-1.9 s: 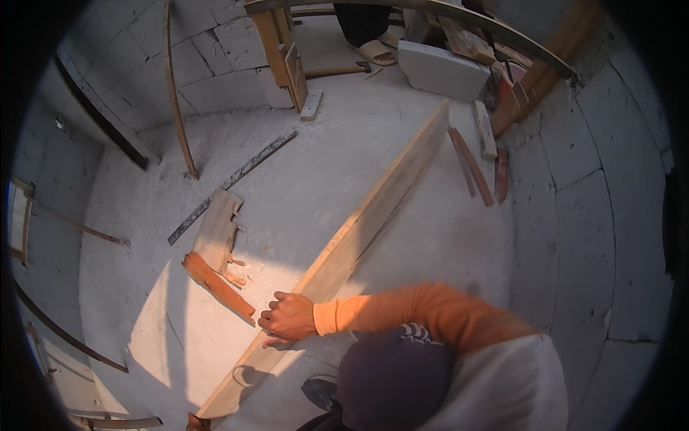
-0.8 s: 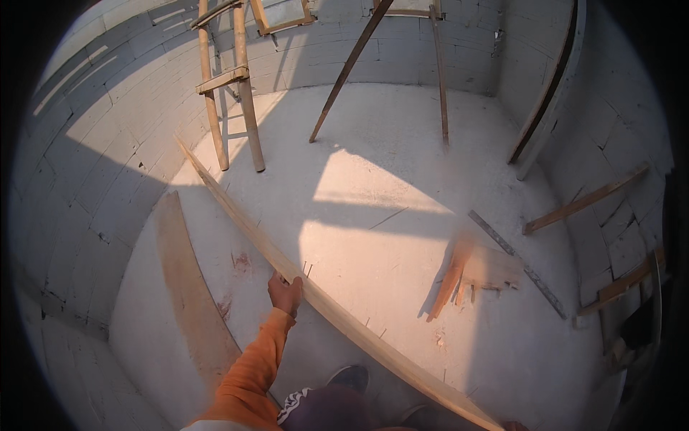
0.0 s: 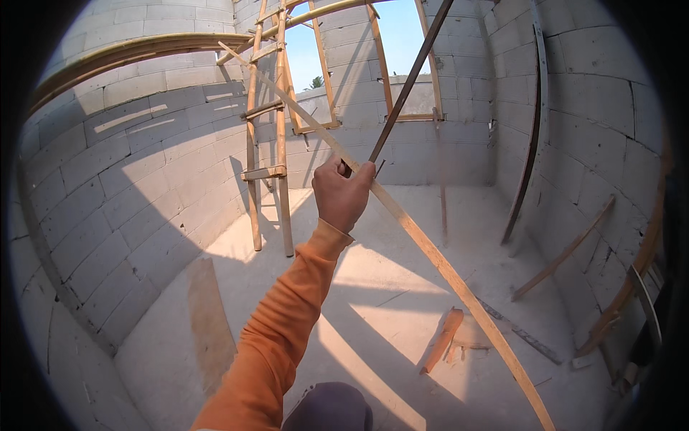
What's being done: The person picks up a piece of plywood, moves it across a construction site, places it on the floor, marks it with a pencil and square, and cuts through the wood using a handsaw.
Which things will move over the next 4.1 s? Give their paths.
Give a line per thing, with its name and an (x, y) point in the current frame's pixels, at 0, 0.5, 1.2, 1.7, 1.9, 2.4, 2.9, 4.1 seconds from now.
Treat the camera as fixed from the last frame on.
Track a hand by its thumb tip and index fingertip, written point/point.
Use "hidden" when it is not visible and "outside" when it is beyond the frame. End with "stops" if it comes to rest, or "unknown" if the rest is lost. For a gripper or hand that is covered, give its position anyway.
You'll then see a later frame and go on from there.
long pale wooden plank: (396, 211) (476, 170) (441, 248) (404, 299) (391, 301) (423, 322) (443, 307) (447, 362)
short reddish wood offcut: (442, 339) (442, 339) (442, 339) (442, 339) (442, 339) (442, 339) (444, 341) outside
left hand: (366, 167)/(360, 174) (460, 121)/(443, 128) (429, 208)/(412, 208) (384, 264)/(373, 265) (367, 268)/(357, 269) (421, 307)/(426, 283) (444, 309)/(440, 299) (428, 323)/(423, 314)
right hand: outside outside (557, 430)/(566, 427) (517, 414)/(529, 415) (498, 404)/(514, 401) (459, 357)/(476, 363) (421, 355)/(432, 352) outside

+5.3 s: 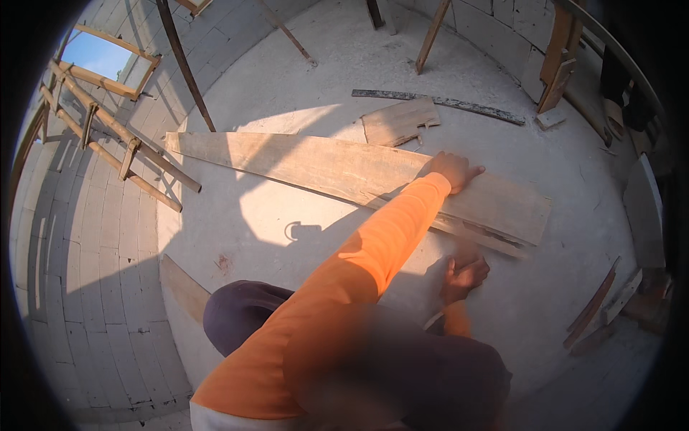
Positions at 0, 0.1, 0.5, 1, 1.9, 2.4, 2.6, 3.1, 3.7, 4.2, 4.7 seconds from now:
long pale wooden plank: (339, 168) (318, 173) (316, 177) (309, 184) (313, 198) (346, 178) (355, 175) (356, 160) (350, 165) (353, 159) (350, 168)
short reddish wood offcut: (465, 246) (460, 249) (494, 256) (499, 275) (499, 263) (499, 263) (499, 263) (503, 244) (492, 245) (490, 232) (488, 237)
left hand: (482, 169)/(460, 174) (473, 163)/(449, 176) (465, 157)/(448, 173) (462, 165)/(445, 183) (470, 186)/(455, 199) (434, 152)/(417, 162) (449, 178)/(422, 160) (446, 160)/(418, 147) (445, 163)/(417, 150) (443, 156)/(417, 141) (440, 169)/(419, 153)
right hand: (451, 260)/(479, 253) (451, 261)/(472, 252) (491, 266)/(504, 257) (503, 276)/(515, 269) (561, 225)/(552, 228) (528, 179)/(522, 191) (535, 186)/(527, 190) (482, 258)/(502, 254) (471, 259)/(490, 251) (467, 254)/(485, 247) (467, 249)/(485, 244)

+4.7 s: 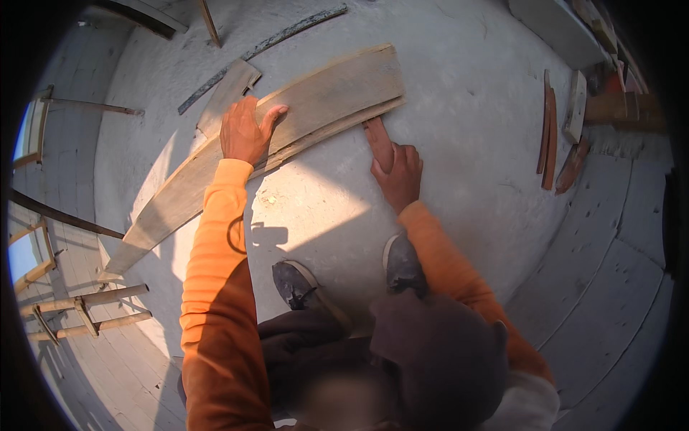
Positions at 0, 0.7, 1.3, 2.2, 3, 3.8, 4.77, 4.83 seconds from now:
long pale wooden plank: (200, 179) (200, 191) (208, 180) (230, 158) (219, 168) (199, 185) (206, 183) (205, 182)
short reddish wood offcut: (378, 140) (382, 152) (388, 160) stops
handsaw: hidden hidden (482, 33) (480, 38) (480, 110) (566, 173) (438, 154) (439, 154)
left hand: (284, 109)/(255, 111) (293, 142)/(267, 111) (297, 137)/(273, 101) (309, 135)/(285, 105) (296, 141)/(274, 107) (290, 134)/(283, 92) (313, 121)/(283, 96) (318, 116)/(285, 94)
right hand: (376, 162)/(391, 145) (379, 165)/(394, 150) (409, 155)/(416, 156) (494, 74)/(499, 75) (506, 83)/(502, 69) (620, 241)/(624, 245) (454, 207)/(461, 185) (456, 210)/(464, 188)

